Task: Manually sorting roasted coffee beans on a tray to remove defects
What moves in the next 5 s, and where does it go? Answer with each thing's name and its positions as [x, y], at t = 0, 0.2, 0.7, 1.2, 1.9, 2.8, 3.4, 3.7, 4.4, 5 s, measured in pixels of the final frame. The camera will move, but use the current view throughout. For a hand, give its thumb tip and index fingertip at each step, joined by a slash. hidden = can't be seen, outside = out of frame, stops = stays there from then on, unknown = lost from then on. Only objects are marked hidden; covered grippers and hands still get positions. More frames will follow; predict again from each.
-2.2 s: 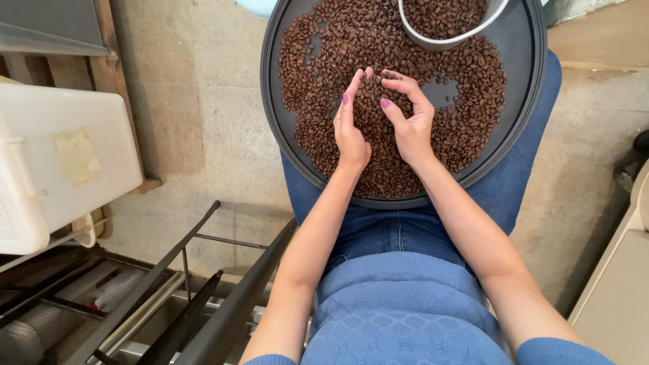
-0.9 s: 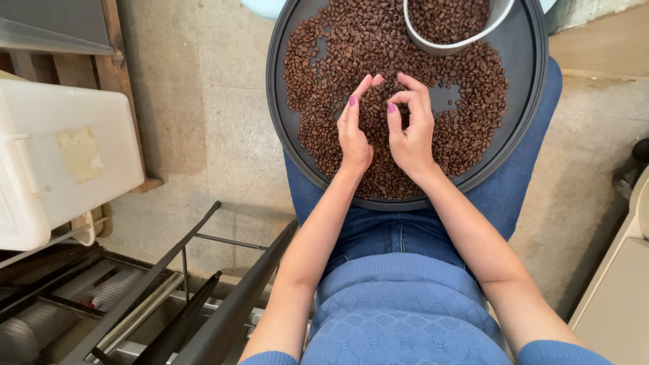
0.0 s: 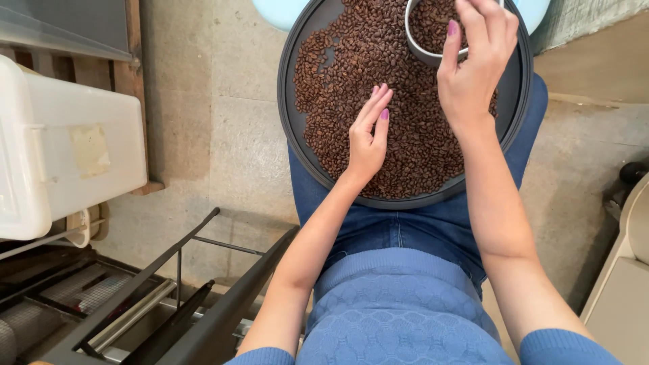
pile of roasted coffee beans: [396, 101] [395, 103] [398, 104] [393, 107] [382, 107] [382, 107] [382, 107] [382, 107] [370, 107] [333, 95]
left hand: [387, 113]/[392, 93] [389, 129]/[383, 98] [398, 180]/[363, 115] [389, 165]/[355, 103] [387, 165]/[355, 108] [390, 167]/[357, 105] [339, 109]/[313, 77] [338, 108]/[315, 78] [324, 71]/[312, 44] [290, 60]/[288, 39]
right hand: [450, 29]/[456, 6] [443, 87]/[463, 56] [451, 128]/[479, 107] [430, 127]/[454, 103] [404, 84]/[412, 74] [444, 48]/[441, 25] [371, 65]/[372, 60] [380, 58]/[382, 64] [334, 32]/[333, 34] [325, 28]/[326, 28]

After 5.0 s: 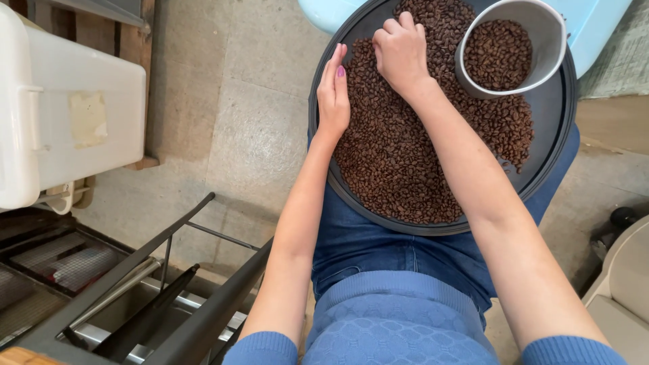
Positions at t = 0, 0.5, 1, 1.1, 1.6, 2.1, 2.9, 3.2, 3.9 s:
pile of roasted coffee beans: [404, 127] [403, 132] [403, 132] [403, 132] [403, 132] [403, 132] [393, 135] [394, 134] [432, 131]
left hand: [341, 69]/[342, 46] [323, 63]/[335, 44] [325, 63]/[335, 43] [326, 63]/[336, 44] [324, 61]/[335, 43] [325, 61]/[338, 43] [352, 78]/[375, 71] [368, 86]/[392, 78] [392, 97]/[422, 85]
right hand: [378, 41]/[379, 41] [397, 33]/[396, 36] [517, 104]/[517, 99] [532, 84]/[530, 66] [372, 78]/[370, 76] [363, 74]/[364, 74] [428, 102]/[424, 86] [432, 102]/[424, 83] [449, 111]/[445, 91]

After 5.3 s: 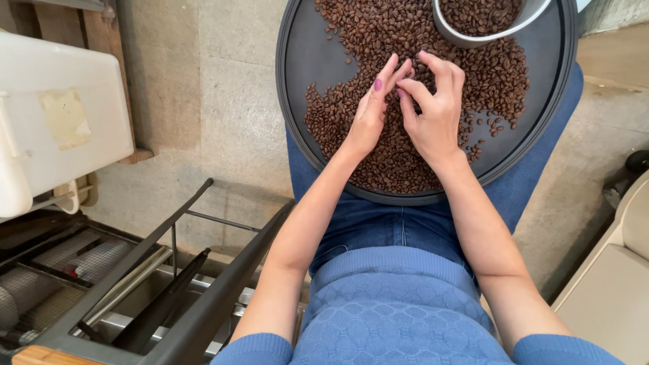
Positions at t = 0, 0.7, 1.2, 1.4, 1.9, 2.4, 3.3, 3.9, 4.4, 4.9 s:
metal container of coffee beans: [489, 17] [489, 17] [556, 15] [581, 18] [552, 6] outside outside [415, 3] stops
pile of roasted coffee beans: [400, 106] [408, 98] [409, 96] [409, 98] [428, 123] [424, 113] [417, 128] [405, 117] [410, 112] [407, 111]
left hand: [379, 81]/[396, 55] [370, 67]/[371, 34] outside [411, 9]/outside [452, 91]/[467, 70] [422, 10]/outside [452, 80]/[452, 72] [367, 26]/[380, 5] [354, 25]/[365, 3] [357, 50]/[376, 32]
right hand: [399, 90]/[400, 80] [458, 59]/[483, 32] [520, 48]/[530, 44] [540, 58]/[550, 58] [538, 32]/[545, 30] [557, 13]/[561, 10] [409, 11]/[413, 14] [428, 11]/outside outside [451, 48]/[435, 30]

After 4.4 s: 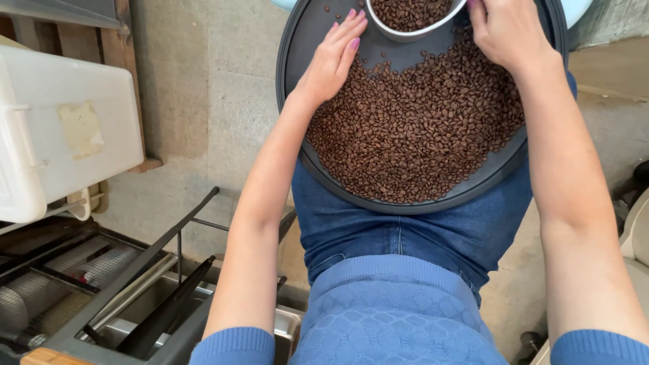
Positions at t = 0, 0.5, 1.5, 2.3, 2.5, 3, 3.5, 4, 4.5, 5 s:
pile of roasted coffee beans: [414, 124] [410, 122] [404, 121] [401, 123] [401, 123] [405, 121] [398, 129] [396, 129] [394, 128] [391, 123]
left hand: [357, 42]/[367, 21] [360, 66]/[377, 48] [365, 77]/[391, 65] [368, 78]/[394, 67] stops
right hand: [476, 5]/outside [451, 61]/[435, 45] [429, 96]/[413, 74] [409, 113]/[409, 103] [414, 108]/[415, 99] [433, 95]/[431, 91] [403, 114]/[396, 102] [399, 116]/[395, 103] [399, 113]/[398, 109] [402, 111]/[398, 105]

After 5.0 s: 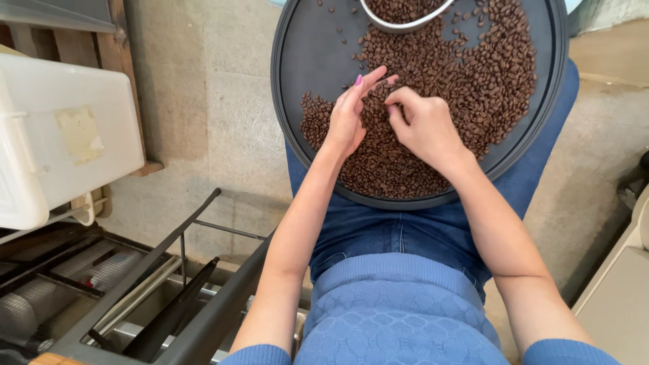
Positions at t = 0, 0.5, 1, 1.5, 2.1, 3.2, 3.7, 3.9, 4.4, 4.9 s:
pile of roasted coffee beans: [385, 124] [394, 123] [393, 124] [388, 125] [385, 128] [396, 124] [384, 124] [397, 114] [392, 124] [391, 125]
right hand: [396, 112]/[392, 106] [401, 96]/[395, 101] [419, 96]/[418, 100] [395, 102]/[390, 99] [386, 107]/[382, 97] [428, 97]/[414, 93] [401, 126]/[395, 112] [382, 146]/[376, 130] [403, 97]/[398, 88] [404, 94]/[404, 91]

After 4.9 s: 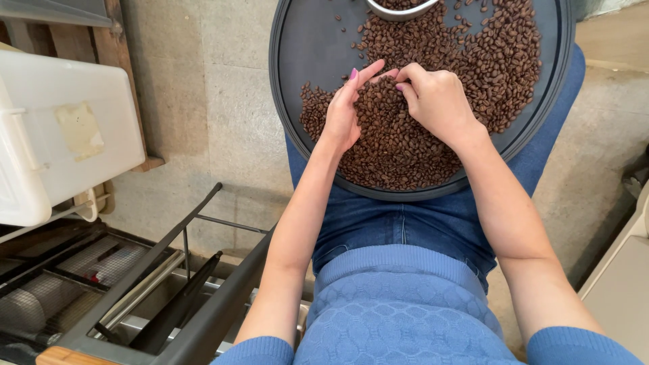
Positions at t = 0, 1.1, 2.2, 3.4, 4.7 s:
pile of roasted coffee beans: [391, 116] [405, 110] [397, 105] [388, 104] [395, 106]
left hand: [355, 72]/[384, 61] [353, 74]/[372, 56] [351, 80]/[374, 60] stops

